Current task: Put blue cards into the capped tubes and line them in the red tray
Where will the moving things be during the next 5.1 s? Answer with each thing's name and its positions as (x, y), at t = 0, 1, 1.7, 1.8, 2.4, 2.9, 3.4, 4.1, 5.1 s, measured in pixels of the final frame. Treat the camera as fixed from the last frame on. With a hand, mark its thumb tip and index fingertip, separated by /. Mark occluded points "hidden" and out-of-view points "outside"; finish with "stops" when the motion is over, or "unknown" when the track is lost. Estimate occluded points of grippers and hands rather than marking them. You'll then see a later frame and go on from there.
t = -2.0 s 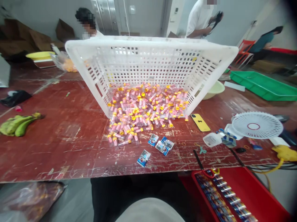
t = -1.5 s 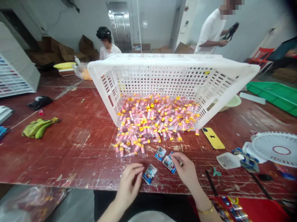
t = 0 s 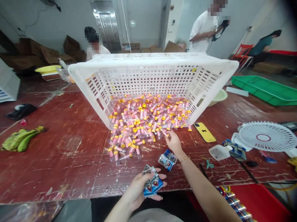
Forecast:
stack of blue cards: (152, 183) (148, 182) (149, 183) (151, 184) (157, 176) (156, 175) (157, 175) (154, 181) (152, 178)
yellow-capped clear tube with pink contents: (166, 134) (165, 171) (159, 170) (160, 171) (164, 176) (167, 174) (166, 175) (165, 172) (177, 178)
left hand: (155, 171)/(159, 169) (156, 181)/(157, 184) (159, 179)/(160, 180) (160, 176)/(162, 179) (166, 166)/(169, 170) (165, 172)/(167, 177) (166, 173)/(168, 178) (160, 174)/(166, 179) (165, 180)/(163, 178)
right hand: (166, 136)/(165, 132) (164, 158)/(165, 162) (157, 166)/(163, 163) (159, 165)/(163, 164) (159, 206)/(162, 165) (159, 186)/(165, 161) (163, 189)/(167, 168) (166, 170)/(167, 166) (172, 191)/(177, 188)

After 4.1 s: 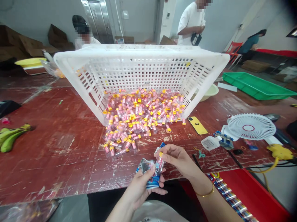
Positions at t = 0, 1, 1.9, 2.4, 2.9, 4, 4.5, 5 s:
stack of blue cards: (150, 172) (148, 169) (143, 166) (144, 167) (143, 167) (140, 166) stops
yellow-capped clear tube with pink contents: (160, 162) (171, 167) (170, 159) (168, 165) (169, 159) (175, 165) (171, 155) (170, 159)
left hand: (155, 164)/(161, 169) (160, 170)/(158, 168) (155, 166)/(152, 164) (156, 166)/(155, 171) (155, 168)/(153, 172) (147, 161)/(148, 168) (148, 160)/(148, 171) (149, 159)/(149, 171)
right hand: (161, 160)/(162, 157) (166, 179)/(172, 176) (161, 173)/(163, 164) (160, 179)/(159, 174) (161, 169)/(165, 166) (172, 184)/(176, 177) (158, 157)/(161, 162) (158, 171)/(161, 165)

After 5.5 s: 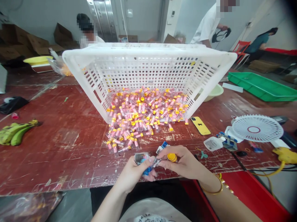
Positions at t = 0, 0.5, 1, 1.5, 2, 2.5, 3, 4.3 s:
stack of blue cards: (144, 162) (140, 160) (142, 162) (142, 162) (146, 166) (145, 165) (147, 169) (150, 163)
yellow-capped clear tube with pink contents: (172, 158) (173, 160) (171, 157) (179, 157) (171, 157) (177, 158) (172, 159) (171, 157)
left hand: (154, 158)/(155, 166) (153, 162)/(153, 159) (157, 162)/(152, 163) (154, 160)/(150, 162) (156, 166)/(156, 163) (152, 164)/(153, 161) (151, 167)/(154, 162) (156, 160)/(158, 160)
right hand: (160, 165)/(159, 162) (161, 165)/(162, 167) (160, 159)/(161, 164) (167, 155)/(169, 158) (157, 159)/(160, 161) (164, 157)/(167, 157) (159, 157)/(161, 161) (167, 165)/(167, 167)

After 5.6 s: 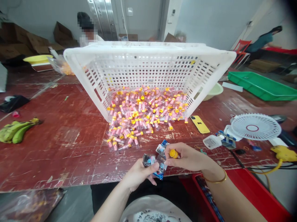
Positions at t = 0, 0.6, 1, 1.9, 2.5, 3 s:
stack of blue cards: (152, 164) (152, 162) (151, 162) (153, 157) (154, 159) (165, 164)
yellow-capped clear tube with pink contents: (173, 155) (172, 142) (164, 150) (166, 160) (167, 160) (178, 166)
left hand: (160, 165)/(159, 171) (165, 170)/(159, 166) (164, 163)/(162, 160) (166, 156)/(166, 153) (168, 161)/(166, 157) (182, 167)/(178, 169)
right hand: (166, 164)/(170, 163) (173, 141)/(176, 139) (164, 145)/(170, 144) (158, 175)/(164, 152) (160, 175)/(165, 151) (183, 163)/(183, 160)

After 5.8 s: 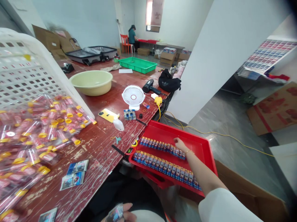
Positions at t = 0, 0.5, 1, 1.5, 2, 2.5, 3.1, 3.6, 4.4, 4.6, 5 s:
stack of blue cards: hidden hidden (100, 214) outside outside outside outside outside (71, 207) (98, 194) (102, 191)
yellow-capped clear tube with pink contents: (177, 147) (189, 157) (186, 158) hidden hidden hidden hidden hidden hidden hidden hidden
yellow-capped clear tube with pink contents: hidden hidden hidden hidden (57, 157) outside outside outside (116, 167) (183, 150) (192, 157)
right hand: (175, 141)/(176, 139) (188, 151)/(190, 151) (187, 147)/(191, 144) (78, 168)/(76, 168) (54, 159)/(60, 154) outside outside outside (120, 158)/(124, 157) (181, 141)/(181, 143) (191, 151)/(192, 151)

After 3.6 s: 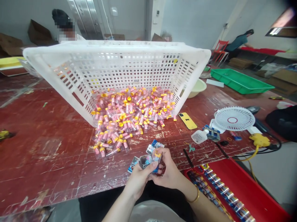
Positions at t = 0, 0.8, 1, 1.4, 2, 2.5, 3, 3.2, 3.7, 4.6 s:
stack of blue cards: (147, 163) (179, 174) (196, 184) (193, 182) (170, 179) (138, 170) (144, 171) (143, 171) (145, 163) (148, 166)
yellow-capped clear tube with pink contents: (157, 161) (209, 175) outside outside hidden hidden hidden hidden hidden hidden
yellow-capped clear tube with pink contents: hidden hidden hidden hidden hidden (167, 124) (163, 151) (158, 153) (151, 158) (158, 166)
left hand: (158, 163)/(158, 161) (191, 173)/(189, 171) (209, 186)/(202, 179) (205, 183)/(196, 174) (180, 179)/(177, 177) (146, 168)/(144, 164) (157, 174)/(153, 172) (157, 173)/(152, 171) (152, 158)/(154, 158) (159, 160)/(160, 154)
right hand: (151, 177)/(156, 156) (222, 173)/(219, 173) outside outside (239, 188)/(242, 183) (162, 124)/(163, 123) (165, 156)/(167, 152) (160, 158)/(160, 156) (161, 151)/(160, 145) (155, 179)/(159, 148)

